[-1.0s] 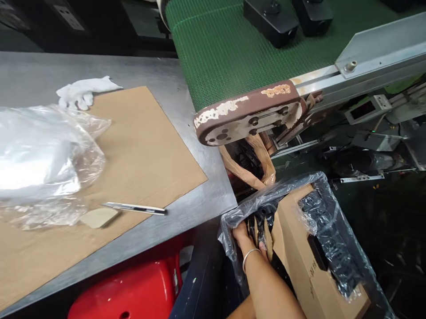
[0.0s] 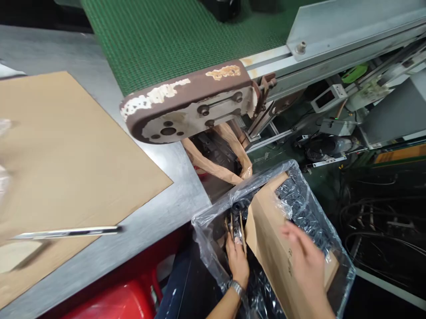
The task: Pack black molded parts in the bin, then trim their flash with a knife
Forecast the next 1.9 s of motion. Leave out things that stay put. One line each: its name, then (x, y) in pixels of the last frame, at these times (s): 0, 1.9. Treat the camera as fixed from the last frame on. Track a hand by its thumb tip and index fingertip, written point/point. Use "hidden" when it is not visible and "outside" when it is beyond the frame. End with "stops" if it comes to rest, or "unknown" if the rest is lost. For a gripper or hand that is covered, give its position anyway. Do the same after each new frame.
right hand: (285, 236)/(280, 225) (258, 245)/(241, 246)

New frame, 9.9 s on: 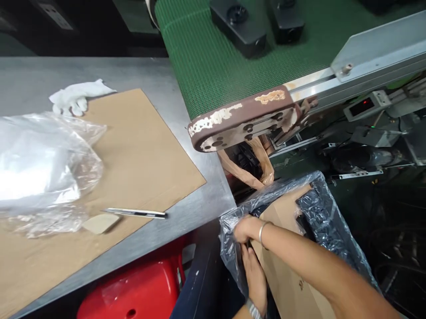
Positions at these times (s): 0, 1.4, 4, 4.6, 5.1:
folded cardboard divider with printed characters: (295, 276) (342, 301) (334, 287) (334, 278) (338, 282)
left hand: (251, 251)/(243, 240) (261, 242)/(258, 231) (260, 226)/(255, 218) (253, 224)/(249, 215) (253, 224)/(250, 214)
right hand: (225, 233)/(228, 228) (309, 278)/(302, 259) (317, 315)/(310, 295) (333, 306)/(330, 289) (343, 313)/(347, 298)

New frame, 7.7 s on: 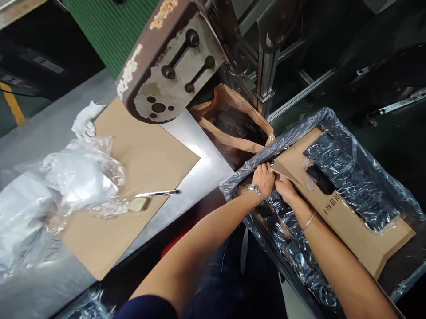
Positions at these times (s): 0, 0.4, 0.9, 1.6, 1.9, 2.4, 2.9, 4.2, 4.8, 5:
left hand: (274, 176)/(272, 168) (269, 173)/(268, 165) (262, 180)/(262, 169) (264, 197)/(254, 181) (257, 196)/(247, 180) (261, 178)/(261, 166) (267, 171)/(267, 163) (263, 173)/(268, 166) (264, 209)/(265, 211) (255, 214)/(257, 206)
right hand: (266, 172)/(264, 169) (272, 164)/(268, 166) (270, 165)/(268, 167) (271, 175)/(268, 177) (270, 180)/(261, 171) (271, 184)/(267, 181) (274, 185)/(267, 178) (278, 190)/(271, 177) (275, 205)/(271, 194) (275, 203)/(268, 197)

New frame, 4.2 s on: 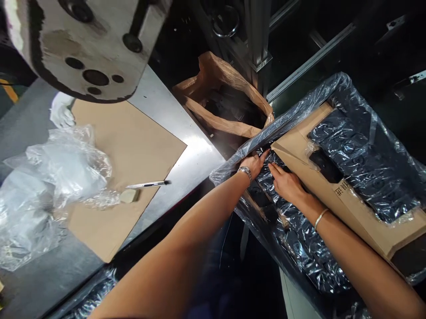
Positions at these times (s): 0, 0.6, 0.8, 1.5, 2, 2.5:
small clear plastic bag: hidden (262, 207) (257, 202) (250, 209) (253, 208) (251, 216)
left hand: (259, 162)/(266, 153) (257, 203)/(259, 204) (248, 208)/(250, 200) (231, 200)/(234, 216) (241, 212)/(239, 214) (235, 227)/(231, 216)
right hand: (275, 181)/(268, 166) (269, 199)/(267, 186) (269, 197)/(263, 189) (268, 191)/(269, 200) (269, 193)/(266, 195) (261, 196)/(259, 198)

